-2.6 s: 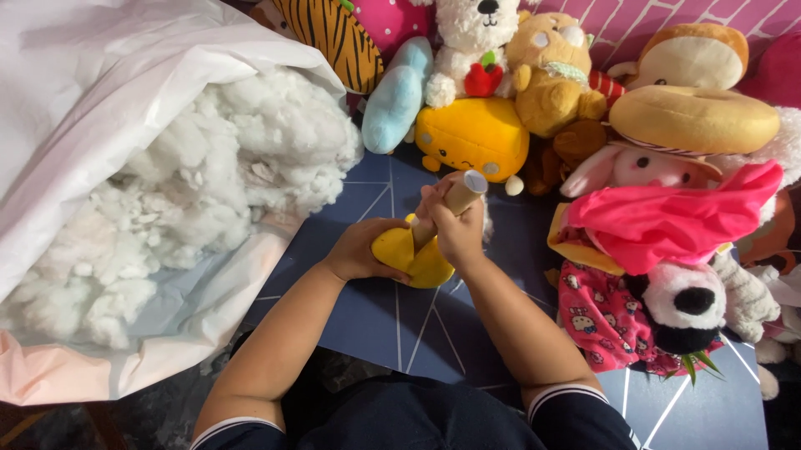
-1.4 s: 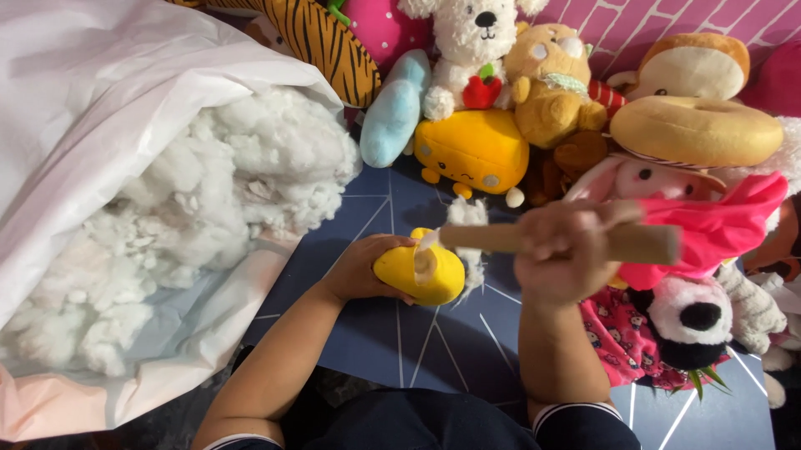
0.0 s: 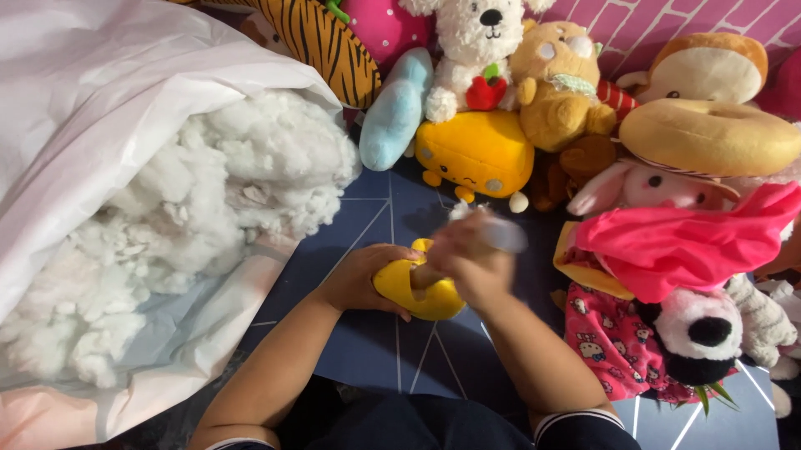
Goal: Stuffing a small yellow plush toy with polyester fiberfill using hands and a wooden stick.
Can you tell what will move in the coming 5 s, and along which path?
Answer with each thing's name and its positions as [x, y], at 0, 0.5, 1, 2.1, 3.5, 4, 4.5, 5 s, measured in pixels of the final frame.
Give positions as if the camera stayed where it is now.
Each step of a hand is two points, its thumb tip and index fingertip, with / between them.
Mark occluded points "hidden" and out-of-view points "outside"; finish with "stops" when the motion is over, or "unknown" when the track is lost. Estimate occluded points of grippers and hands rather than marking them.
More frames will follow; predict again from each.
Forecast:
small yellow plush toy: [419, 286] [418, 291] [414, 283] [393, 260] [391, 251] [363, 247] [377, 216] [377, 227]
wooden stick: [458, 257] [448, 244] [446, 259] [521, 235] [523, 245] stops
left hand: [411, 319]/[415, 259] [409, 320]/[414, 262] [406, 313]/[410, 251] [389, 298]/[386, 232] [384, 234]/[375, 208] [346, 217]/[345, 210] [380, 233]/[360, 192] [379, 242]/[363, 205]
right hand: [438, 244]/[465, 234] [424, 226]/[441, 226] [423, 246]/[446, 236] [487, 224]/[493, 187] [419, 246]/[410, 223] [365, 273]/[378, 253] [383, 240]/[407, 203] [404, 222]/[406, 242]

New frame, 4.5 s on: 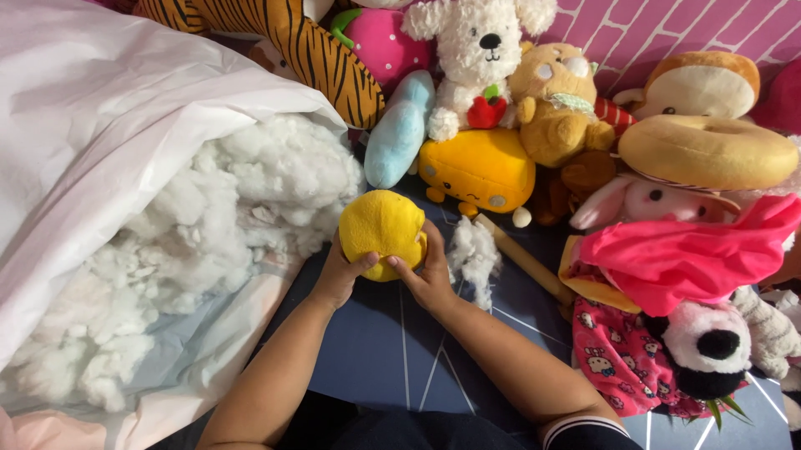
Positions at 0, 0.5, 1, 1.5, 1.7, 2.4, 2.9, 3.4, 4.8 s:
small yellow plush toy: [382, 234] [381, 244] [381, 248] [373, 229] [409, 212] [410, 216] [423, 226] [418, 216] [441, 246]
small clump of white fiberfill: [474, 255] [474, 255] [474, 255] [474, 255] [467, 248] [470, 243] [495, 239] [492, 223] [504, 252]
left hand: [385, 251]/[365, 210] [384, 259]/[368, 223] [378, 265]/[373, 246] [353, 220]/[363, 212] [378, 187]/[405, 189] [380, 196]/[404, 195] [398, 204]/[418, 202] [391, 198]/[411, 193] [437, 254]/[433, 216]
right hand: [388, 258]/[412, 221] [408, 239]/[411, 258] [378, 270]/[383, 247] [423, 220]/[439, 195] [442, 245]/[464, 205] [471, 257]/[455, 225] [478, 238]/[504, 247] [448, 260]/[463, 231] [464, 250]/[484, 244]

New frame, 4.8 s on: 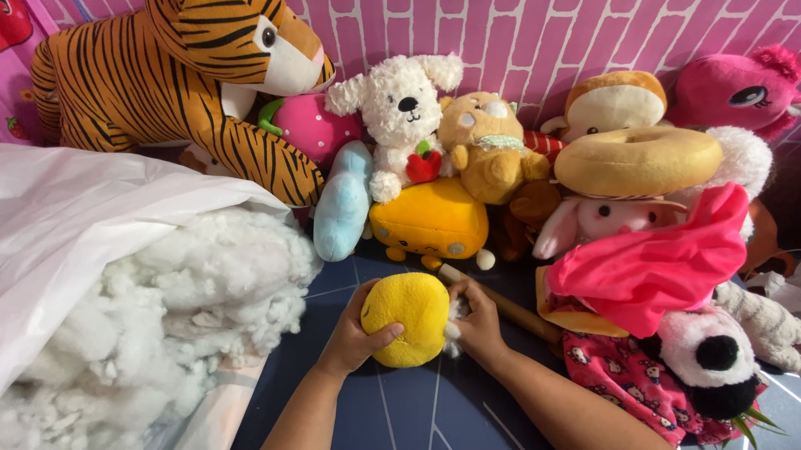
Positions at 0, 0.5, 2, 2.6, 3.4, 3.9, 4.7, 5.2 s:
small yellow plush toy: [405, 319] [398, 308] [393, 311] [396, 321] [392, 313] [376, 298] [367, 298] [377, 303]
small clump of white fiberfill: [454, 323] [447, 332] [439, 325] [440, 319] [441, 314] [432, 301] [430, 298] [428, 310]
left hand: [401, 329]/[391, 287] [397, 314]/[375, 276] [396, 322]/[372, 280] [378, 295]/[372, 288] [379, 288]/[365, 284] [350, 280]/[350, 280] [328, 276]/[339, 280] [352, 283]/[347, 284]
right hand: [433, 315]/[451, 304] [437, 302]/[432, 307] [429, 313]/[418, 319] [409, 368]/[412, 361] [403, 351]/[414, 330] [413, 332]/[418, 303] [423, 324]/[459, 277] [428, 322]/[421, 297]

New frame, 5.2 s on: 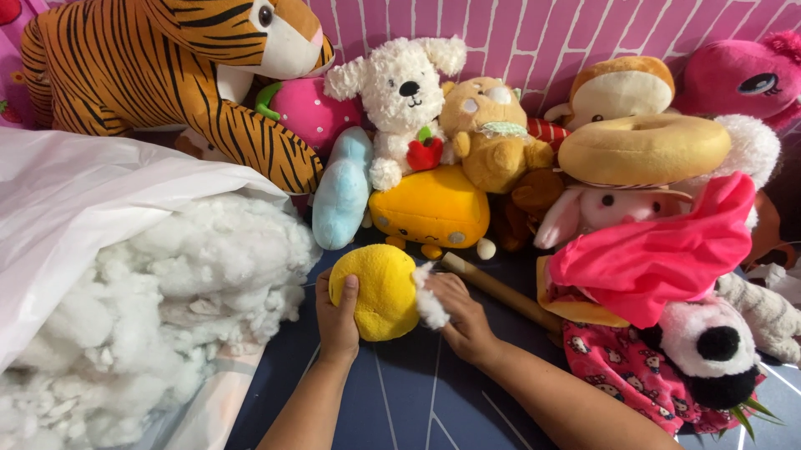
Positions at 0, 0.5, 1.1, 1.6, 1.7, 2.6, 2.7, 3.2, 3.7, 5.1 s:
small yellow plush toy: [376, 291] [394, 311] [379, 292] [390, 307] [395, 313] [385, 299] [392, 307] [377, 287] [391, 303] [398, 307]
small clump of white fiberfill: [428, 299] [433, 349] [434, 286] [429, 323] [429, 334] [431, 307] [429, 301] [423, 277] hidden [444, 303]
left hand: [350, 271]/[345, 272] [379, 284]/[369, 280] [350, 269]/[346, 274] [370, 275]/[360, 281] [377, 276]/[368, 283] [363, 273]/[352, 278] [373, 276]/[361, 281] [338, 269]/[344, 279] [365, 274]/[356, 280] [390, 283]/[373, 275]
right hand: [427, 310]/[420, 286] [406, 369]/[404, 352] [432, 297]/[438, 287] [402, 353]/[413, 340] [403, 359]/[415, 349] [399, 344]/[412, 323] [401, 351]/[410, 340] [409, 320]/[420, 283] [410, 333]/[407, 324] [428, 304]/[449, 279]

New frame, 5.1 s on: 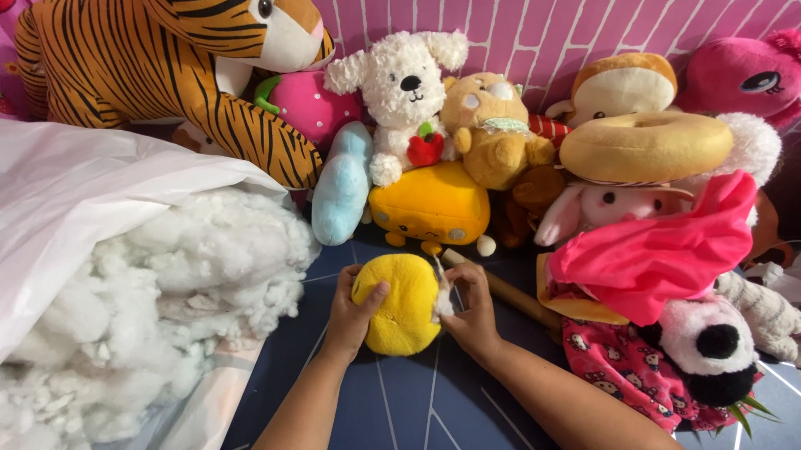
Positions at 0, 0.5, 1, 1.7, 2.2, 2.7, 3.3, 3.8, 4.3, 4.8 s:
small yellow plush toy: [397, 304] [412, 318] [391, 296] [408, 310] [393, 297] [407, 308] [378, 283] [399, 311] [404, 309] [389, 288]
small clump of white fiberfill: [443, 300] [451, 315] [434, 295] [450, 314] hidden hidden [429, 286] hidden hidden hidden
left hand: [390, 280]/[372, 272] [420, 320]/[392, 279] [390, 284]/[363, 265] [415, 311]/[381, 272] [397, 296]/[361, 263] [407, 309]/[372, 271] [379, 278]/[342, 260] [396, 311]/[372, 272] [407, 313]/[374, 271] [392, 286]/[354, 258]
right hand: [427, 301]/[448, 276] [432, 307]/[460, 310] [424, 298]/[427, 300] [427, 299]/[451, 300] [418, 310]/[424, 309] [412, 320]/[442, 283] [446, 286]/[422, 268] [411, 323]/[430, 262] [415, 318]/[441, 282] [408, 327]/[418, 289]

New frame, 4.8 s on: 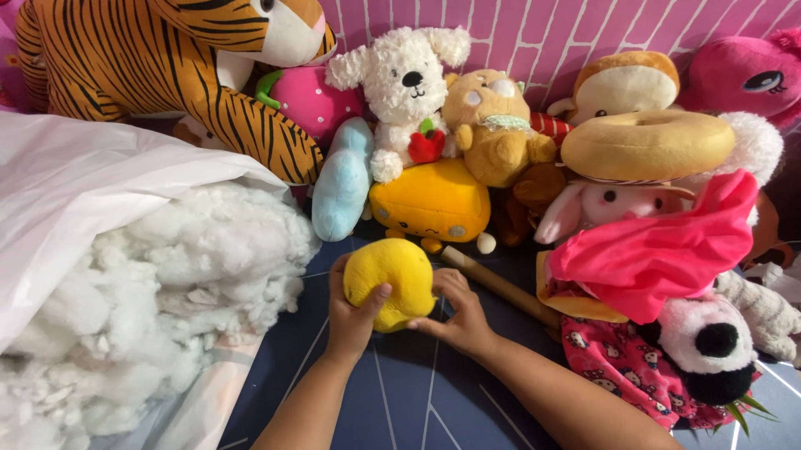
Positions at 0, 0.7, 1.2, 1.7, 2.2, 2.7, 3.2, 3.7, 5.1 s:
small yellow plush toy: [389, 285] [401, 291] [412, 312] [415, 321] [408, 311] [415, 323] [411, 323] [408, 322] [406, 328]
left hand: [392, 283]/[355, 254] [395, 296]/[381, 269] [422, 340]/[407, 283] [430, 326]/[413, 299] [410, 294]/[394, 300] [412, 296]/[403, 296] [417, 300]/[407, 280] [404, 290]/[399, 279] [413, 306]/[405, 287]
right hand: [408, 324]/[418, 286] [426, 305]/[444, 275] [418, 332]/[430, 305] [421, 303]/[430, 312] [415, 312]/[429, 288] [439, 290]/[437, 292] [416, 308]/[428, 299] [418, 306]/[425, 293] [408, 317]/[422, 332]

